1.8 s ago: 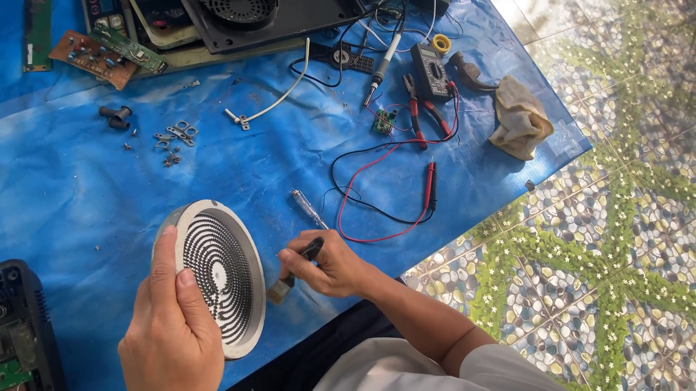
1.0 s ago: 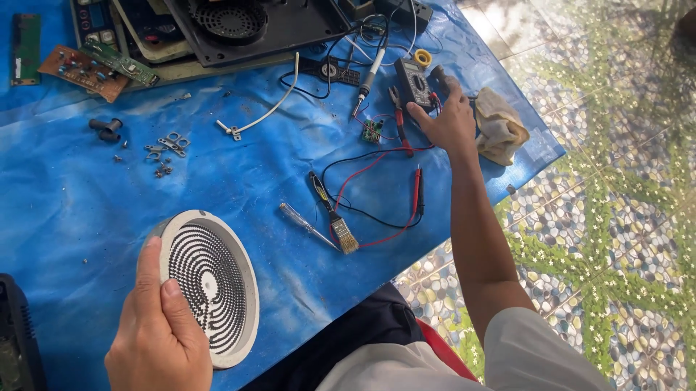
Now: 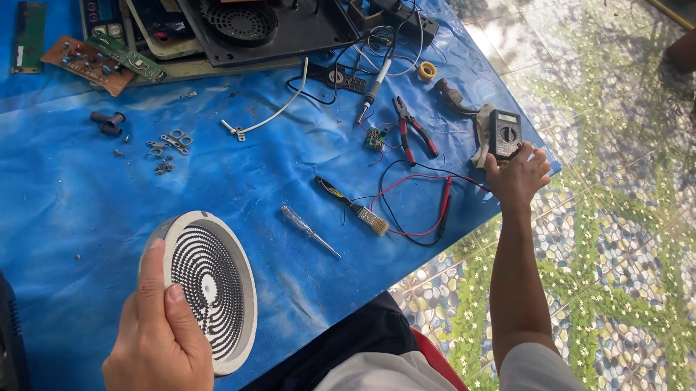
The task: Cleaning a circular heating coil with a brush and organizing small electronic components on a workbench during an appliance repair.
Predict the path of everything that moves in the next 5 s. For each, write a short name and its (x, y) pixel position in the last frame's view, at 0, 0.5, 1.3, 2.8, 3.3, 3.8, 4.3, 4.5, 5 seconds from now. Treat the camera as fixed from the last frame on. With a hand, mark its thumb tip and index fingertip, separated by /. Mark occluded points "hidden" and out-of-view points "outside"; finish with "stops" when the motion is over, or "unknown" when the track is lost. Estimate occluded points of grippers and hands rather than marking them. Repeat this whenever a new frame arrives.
round heating coil plate: (206, 290) (204, 292) (201, 293) (204, 290) (201, 295) (197, 294) (200, 294) (201, 295) (192, 301)
black-handled paintbrush: (353, 206) (350, 202) (302, 210) (366, 168) (343, 163) (329, 178) (295, 195) (238, 247) (244, 234)
left hand: (169, 286)/(152, 243) (156, 293)/(142, 252) (152, 295)/(140, 251) (163, 293)/(147, 248) (158, 301)/(140, 256) (154, 304)/(136, 258) (161, 298)/(143, 254) (166, 299)/(146, 256) (155, 308)/(131, 263)
right hand: (487, 155)/(518, 147) (365, 223)/(367, 190) (313, 221)/(309, 209) (351, 170)/(349, 160) (326, 163)/(334, 159) (313, 177)/(317, 171) (296, 198)/(285, 179) (256, 253)/(228, 227) (261, 252)/(236, 240)

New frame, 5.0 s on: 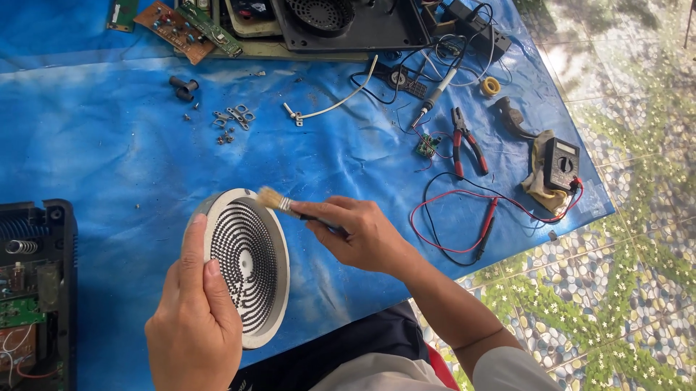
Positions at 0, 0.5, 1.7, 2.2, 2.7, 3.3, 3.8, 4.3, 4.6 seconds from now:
round heating coil plate: (244, 266) (244, 269) (240, 257) (230, 255) (227, 251) (245, 246) (243, 249) stops
black-handled paintbrush: (302, 213) (312, 225) (297, 236) stops
small black plastic fitting: (184, 87) (184, 87) (184, 87) (184, 87) (183, 91) (182, 97) (182, 106) (186, 80) (182, 101)
small silver metal piece: (257, 73) (257, 73) (294, 76) (177, 59) (131, 61) hidden hidden hidden (129, 72)
left hand: (211, 265)/(197, 219) (222, 269)/(203, 221) (251, 276)/(226, 226) (253, 275)/(224, 228) (255, 273)/(229, 232) (278, 270)/(248, 229) (277, 272)/(249, 229) stops
right hand: (309, 233)/(289, 217) (321, 236)/(301, 218) (301, 82)/(297, 80) (185, 65)/(186, 64) (131, 61)/(130, 59) (175, 111)/(160, 85) (178, 115)/(165, 111) (183, 88)/(173, 83) (182, 105)/(169, 99)

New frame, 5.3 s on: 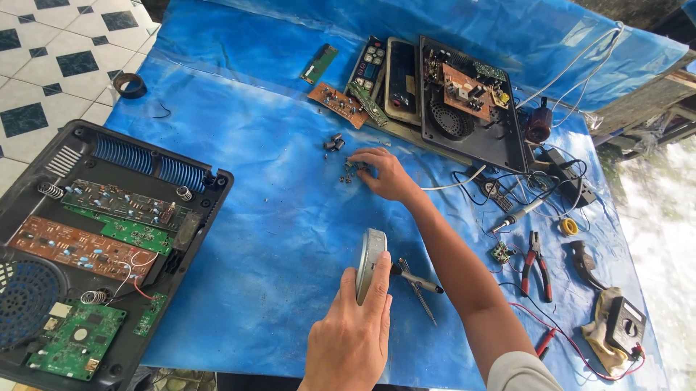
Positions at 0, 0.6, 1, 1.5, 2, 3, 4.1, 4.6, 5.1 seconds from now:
round heating coil plate: (372, 266) (368, 264) (368, 265) (369, 265) (370, 267) (338, 274) (266, 301) (283, 301) (271, 306)
black-handled paintbrush: (409, 276) (409, 276) (409, 276) (409, 276) (409, 276) (409, 276) (409, 243) (334, 295) (335, 345)
bunch of metal rings and clips: (358, 167) (376, 155) (366, 171) (366, 166) (370, 152) (380, 154) stops
left hand: (388, 301)/(384, 254) (386, 299)/(381, 253) (385, 299)/(381, 254) (387, 299)/(382, 253) (389, 301)/(383, 253) (342, 285)/(335, 239) (234, 316)/(219, 278) (263, 324)/(256, 278) (247, 326)/(234, 280)
right hand: (359, 172)/(348, 160) (370, 157)/(361, 149) (357, 172)/(343, 163) (367, 168)/(364, 156) (371, 164)/(367, 157) (393, 218)/(389, 199) (414, 259)/(414, 243) (345, 311)/(340, 293) (347, 346)/(334, 330)

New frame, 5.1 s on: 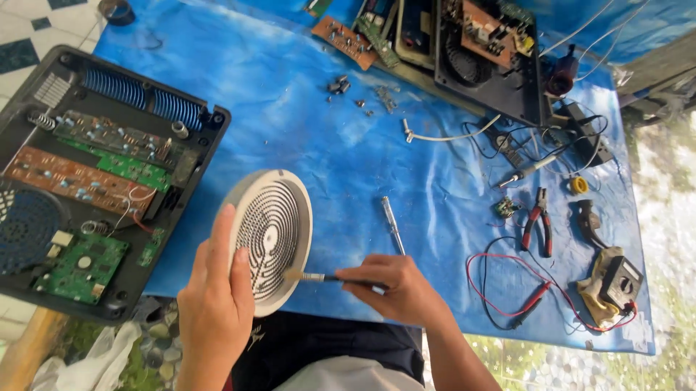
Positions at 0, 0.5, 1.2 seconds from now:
round heating coil plate: (269, 239) (263, 238) (329, 222)
black-handled paintbrush: (332, 279) (309, 282) (390, 225)
left hand: (244, 256)/(231, 211) (225, 255)/(205, 217) (302, 231)/(283, 194)
right hand: (344, 283)/(332, 267) (332, 292)/(320, 277) (326, 276)/(340, 238)

